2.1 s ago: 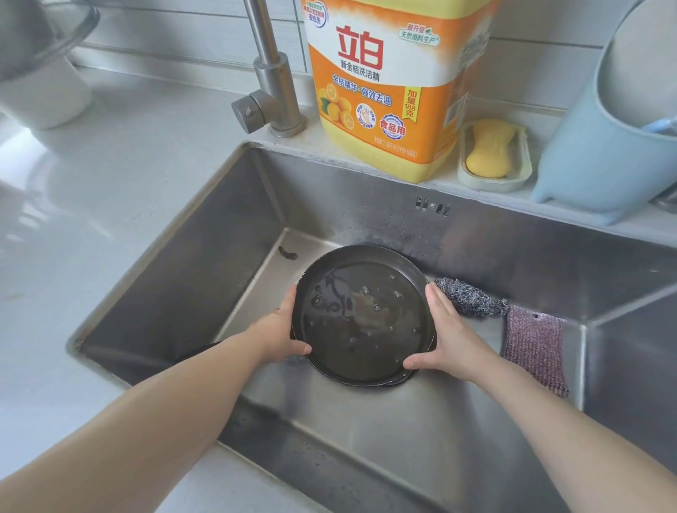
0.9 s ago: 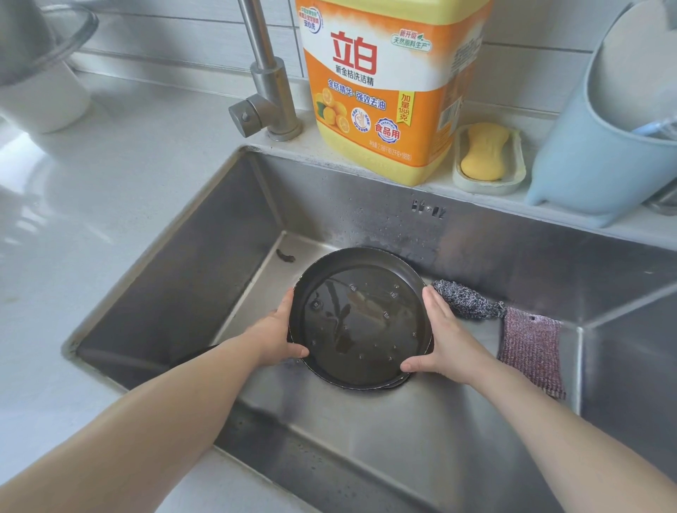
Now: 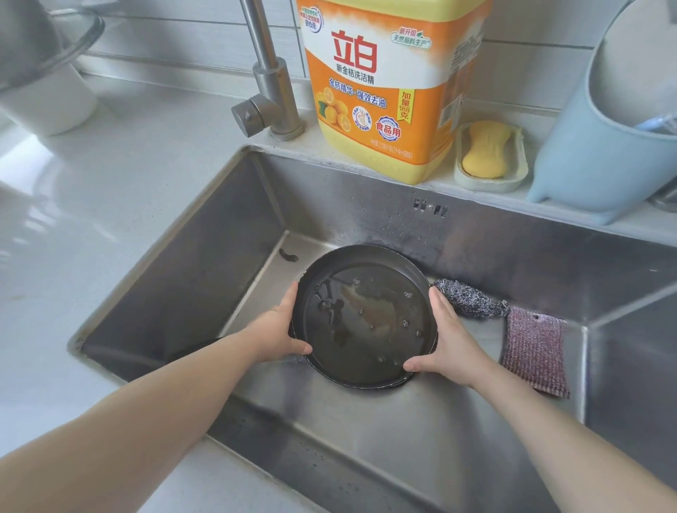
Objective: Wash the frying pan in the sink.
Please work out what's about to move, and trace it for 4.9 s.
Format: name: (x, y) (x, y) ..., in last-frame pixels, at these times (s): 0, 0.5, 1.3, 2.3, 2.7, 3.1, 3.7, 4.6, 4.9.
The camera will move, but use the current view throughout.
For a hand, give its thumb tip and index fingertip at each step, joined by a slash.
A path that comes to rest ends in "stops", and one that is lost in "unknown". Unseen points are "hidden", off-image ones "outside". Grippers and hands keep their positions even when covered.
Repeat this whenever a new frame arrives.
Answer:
black frying pan: (365, 316) (365, 314) (359, 283) outside hidden outside (400, 153) (167, 286) outside
left hand: (310, 348)/(294, 278) (312, 345)/(301, 275) (288, 329)/(268, 240) (188, 174)/outside unknown
right hand: (401, 369)/(431, 286) (414, 352)/(434, 286) (430, 331)/(456, 251) unknown

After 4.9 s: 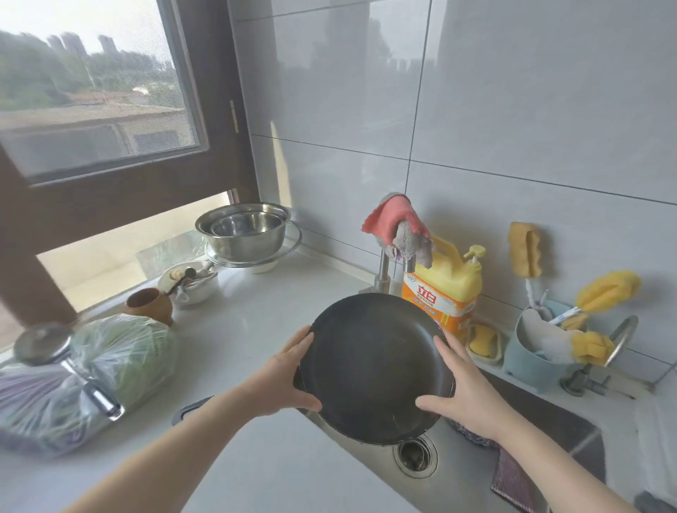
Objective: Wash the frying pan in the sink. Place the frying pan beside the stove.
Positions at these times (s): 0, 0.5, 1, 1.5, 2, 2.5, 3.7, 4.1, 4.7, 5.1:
black frying pan: (376, 368) (354, 352) (213, 376) hidden hidden hidden hidden hidden hidden hidden
left hand: (323, 408)/(316, 329) (304, 406)/(301, 318) (157, 458)/(115, 352) unknown
right hand: (415, 400)/(433, 331) (399, 398)/(413, 304) (265, 414)/(270, 302) unknown

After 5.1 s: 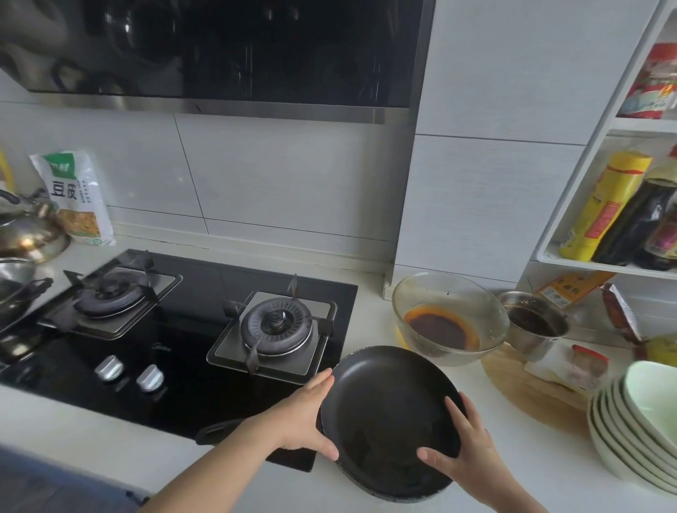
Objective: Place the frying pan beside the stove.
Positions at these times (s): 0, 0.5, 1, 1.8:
left hand: (341, 456)/(334, 370) (341, 453)/(333, 378) (341, 452)/(324, 384) (340, 458)/(315, 397)

